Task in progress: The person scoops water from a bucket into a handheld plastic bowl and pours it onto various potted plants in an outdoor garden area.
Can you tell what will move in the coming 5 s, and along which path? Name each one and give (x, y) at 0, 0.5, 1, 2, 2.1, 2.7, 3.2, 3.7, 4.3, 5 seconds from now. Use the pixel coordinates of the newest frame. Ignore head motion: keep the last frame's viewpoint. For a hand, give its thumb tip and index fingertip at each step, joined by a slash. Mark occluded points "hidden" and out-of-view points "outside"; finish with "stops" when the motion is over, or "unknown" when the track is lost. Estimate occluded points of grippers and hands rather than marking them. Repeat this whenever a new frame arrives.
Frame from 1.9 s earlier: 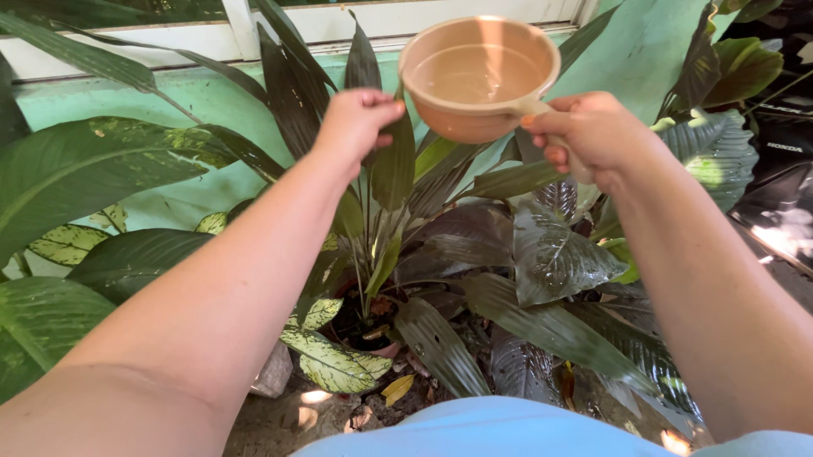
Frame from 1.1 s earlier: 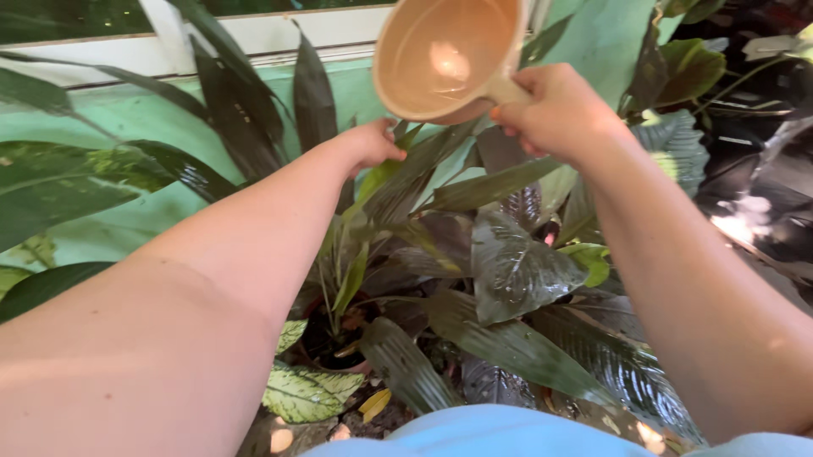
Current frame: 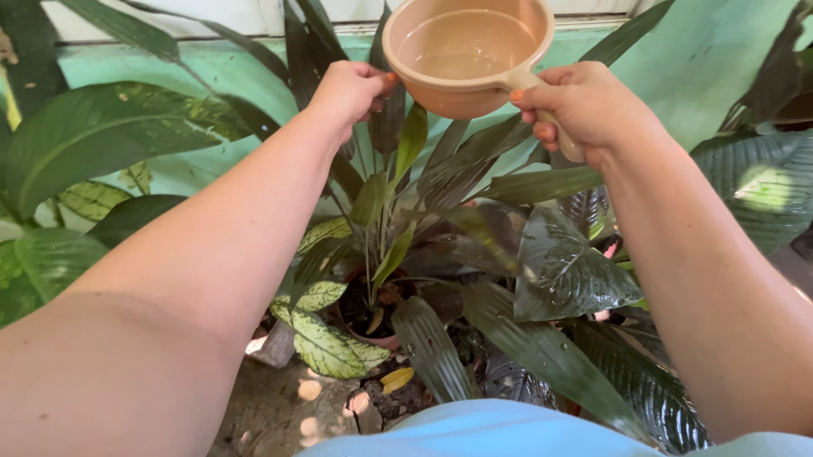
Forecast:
peach plastic water dipper with handle: (469, 53) (445, 70) (433, 62) outside outside outside outside outside (463, 32) (531, 57)
left hand: (394, 78)/(389, 88) (341, 107)/(335, 122) (274, 119)/(273, 109) (359, 38)/(348, 59) (360, 32)/(348, 55) (367, 25)/(373, 30) (374, 29)/(381, 28) (364, 54)/(360, 64) (445, 152)/(452, 144) (374, 99)/(383, 101)
right hand: (518, 96)/(518, 102) (495, 109)/(496, 118) (482, 92)/(487, 99) (415, 7)/(418, 9) (412, 7)/(417, 6) outside outside (444, 26)/(446, 32) (499, 105)/(519, 70) (569, 110)/(571, 105)

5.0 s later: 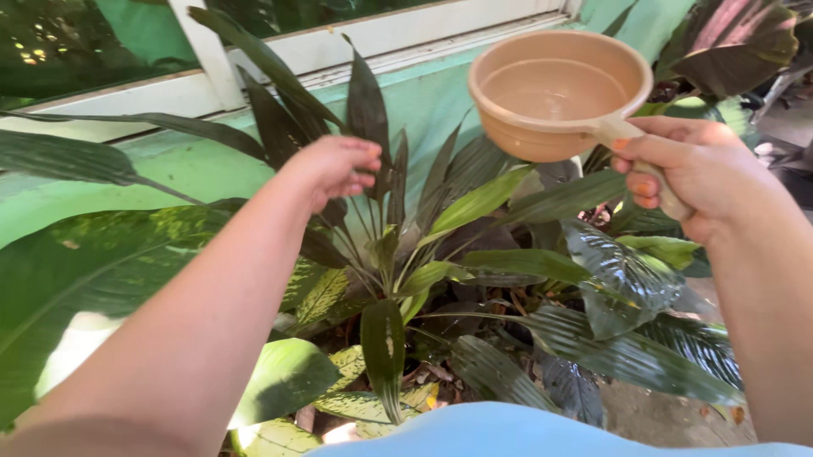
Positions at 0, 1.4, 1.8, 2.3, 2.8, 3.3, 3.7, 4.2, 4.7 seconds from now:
peach plastic water dipper with handle: (560, 94) (527, 83) (530, 81) (540, 86) (541, 85) (607, 76) (646, 71) (592, 61) (573, 56)
left hand: (373, 155)/(378, 152) (290, 208)/(294, 207) (289, 211)/(293, 208) (299, 211)/(300, 207) (449, 181)/(443, 164) (487, 163)/(486, 154) (507, 140)/(501, 126) (469, 84)/(474, 90) (451, 104)/(448, 101)
right hand: (624, 144)/(609, 133) (593, 114)/(572, 107) (598, 112)/(580, 100) (608, 115)/(586, 107) (603, 147)/(580, 113) (678, 108)/(652, 101) (696, 102)/(678, 89) (648, 64)/(635, 63) (619, 81)/(601, 72)

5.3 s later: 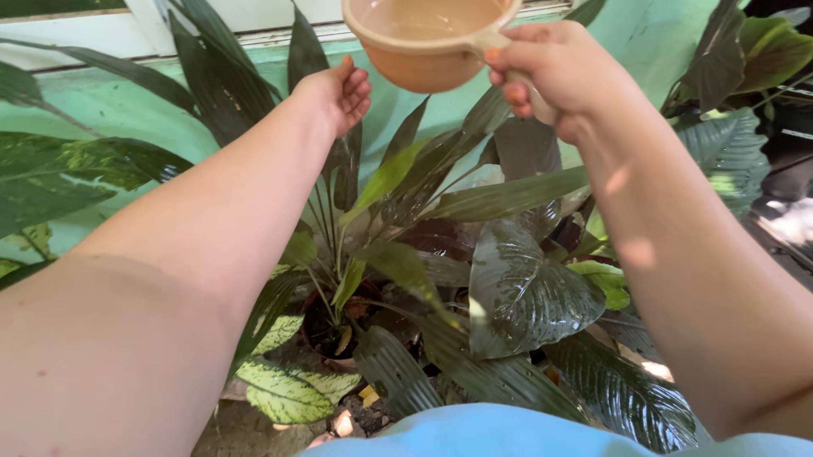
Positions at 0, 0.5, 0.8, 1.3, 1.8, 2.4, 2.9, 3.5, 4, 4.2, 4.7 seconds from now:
peach plastic water dipper with handle: (431, 36) (429, 81) (403, 88) (447, 89) (411, 97) (369, 101) (375, 70) (363, 85) (353, 54) (364, 85) (371, 54)
left hand: (350, 64)/(356, 69) (362, 143)/(364, 136) (358, 160)/(358, 153) (376, 195)/(368, 162) (324, 267)/(378, 248) (350, 179)/(331, 162) (334, 164)/(314, 150) (327, 152)/(321, 143) (337, 142)/(340, 136) (330, 129)/(330, 129) (214, 95)/(222, 119)
right hand: (494, 54)/(482, 53) (486, 147)/(473, 121) (467, 154)/(453, 133) (510, 152)/(491, 121) (484, 174)/(467, 132) (457, 141)/(438, 126) (449, 149)/(442, 89) (443, 124)/(428, 115) (427, 154)/(419, 130) (444, 129)/(433, 116) (444, 148)/(439, 102)

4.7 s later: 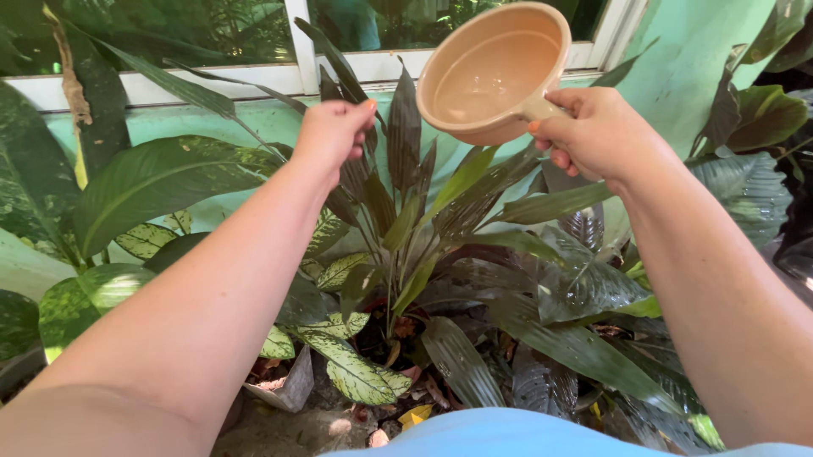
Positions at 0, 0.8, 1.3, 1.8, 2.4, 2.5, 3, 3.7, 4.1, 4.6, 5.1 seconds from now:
peach plastic water dipper with handle: (494, 75) (410, 147) (414, 146) (421, 144) (410, 121) (411, 113) (410, 125) (389, 88) (412, 64) (435, 83) (457, 123)
left hand: (374, 105)/(372, 123) (376, 272)/(375, 273) (378, 257)/(384, 256) (370, 252)/(379, 257) (386, 210)/(388, 222) (391, 222)/(397, 219) (362, 190)/(369, 209) (351, 163)/(353, 158) (351, 118)/(355, 127) (351, 166)/(350, 170) (305, 216)/(318, 227)
right hand: (539, 131)/(532, 108) (472, 216)/(469, 170) (473, 218)/(469, 172) (478, 222)/(478, 172) (465, 200)/(466, 149) (465, 193)/(468, 143) (464, 176)/(454, 159) (432, 145)/(430, 131) (455, 104)/(446, 96) (468, 132)/(466, 116) (489, 164)/(487, 160)

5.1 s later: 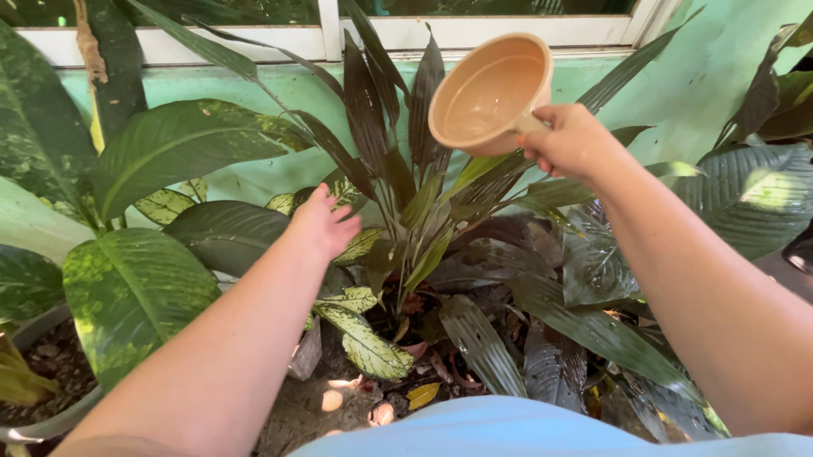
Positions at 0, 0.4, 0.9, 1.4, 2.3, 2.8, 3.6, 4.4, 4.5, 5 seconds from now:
peach plastic water dipper with handle: (492, 95) (480, 98) (503, 112) (483, 121) (662, 138) (612, 102) (549, 41) (539, 29) (533, 28) (564, 57)
left hand: (324, 187)/(336, 199) (358, 192)/(373, 192) (366, 216)/(369, 223) (404, 203)/(411, 203) (539, 277)/(544, 284) (502, 191)/(510, 191) (458, 138)/(464, 138) (445, 126)/(452, 123) (440, 123)/(449, 118) (434, 118)/(451, 116)
right hand: (523, 141)/(519, 137) (511, 154)/(512, 129) (547, 160)/(540, 145) (538, 172)/(533, 149) (736, 218)/(722, 184) (671, 198)/(679, 142) (611, 130)/(623, 69) (599, 114)/(610, 51) (593, 111)/(608, 47) (622, 112)/(610, 99)

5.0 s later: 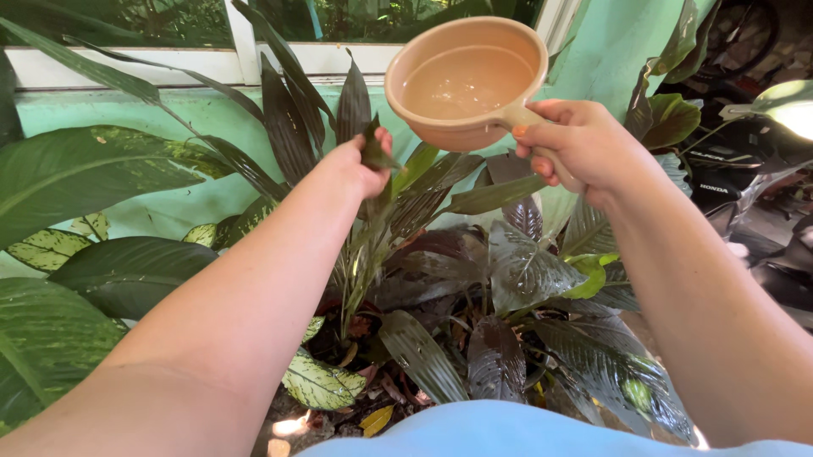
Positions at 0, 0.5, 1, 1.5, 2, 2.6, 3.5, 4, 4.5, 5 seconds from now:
peach plastic water dipper with handle: (467, 84) (469, 73) (520, 120) (539, 161) (543, 149) (531, 172) (444, 143) (422, 121) (414, 124) (442, 146)
left hand: (360, 140)/(376, 138) (397, 140)/(410, 142) (462, 140)/(460, 170) (441, 204)/(441, 217) (383, 194)/(366, 202) (409, 343)/(395, 367) (357, 244)/(369, 241) (363, 210)/(369, 207) (369, 207)/(377, 207) (359, 257)/(401, 270)
right hand: (520, 132)/(511, 121) (522, 152)/(529, 100) (570, 168)/(558, 158) (585, 230)/(579, 201) (590, 215)/(586, 184) (588, 230)/(571, 207) (498, 217)/(496, 167) (471, 190)/(468, 150) (468, 202)/(470, 152) (491, 201)/(482, 177)

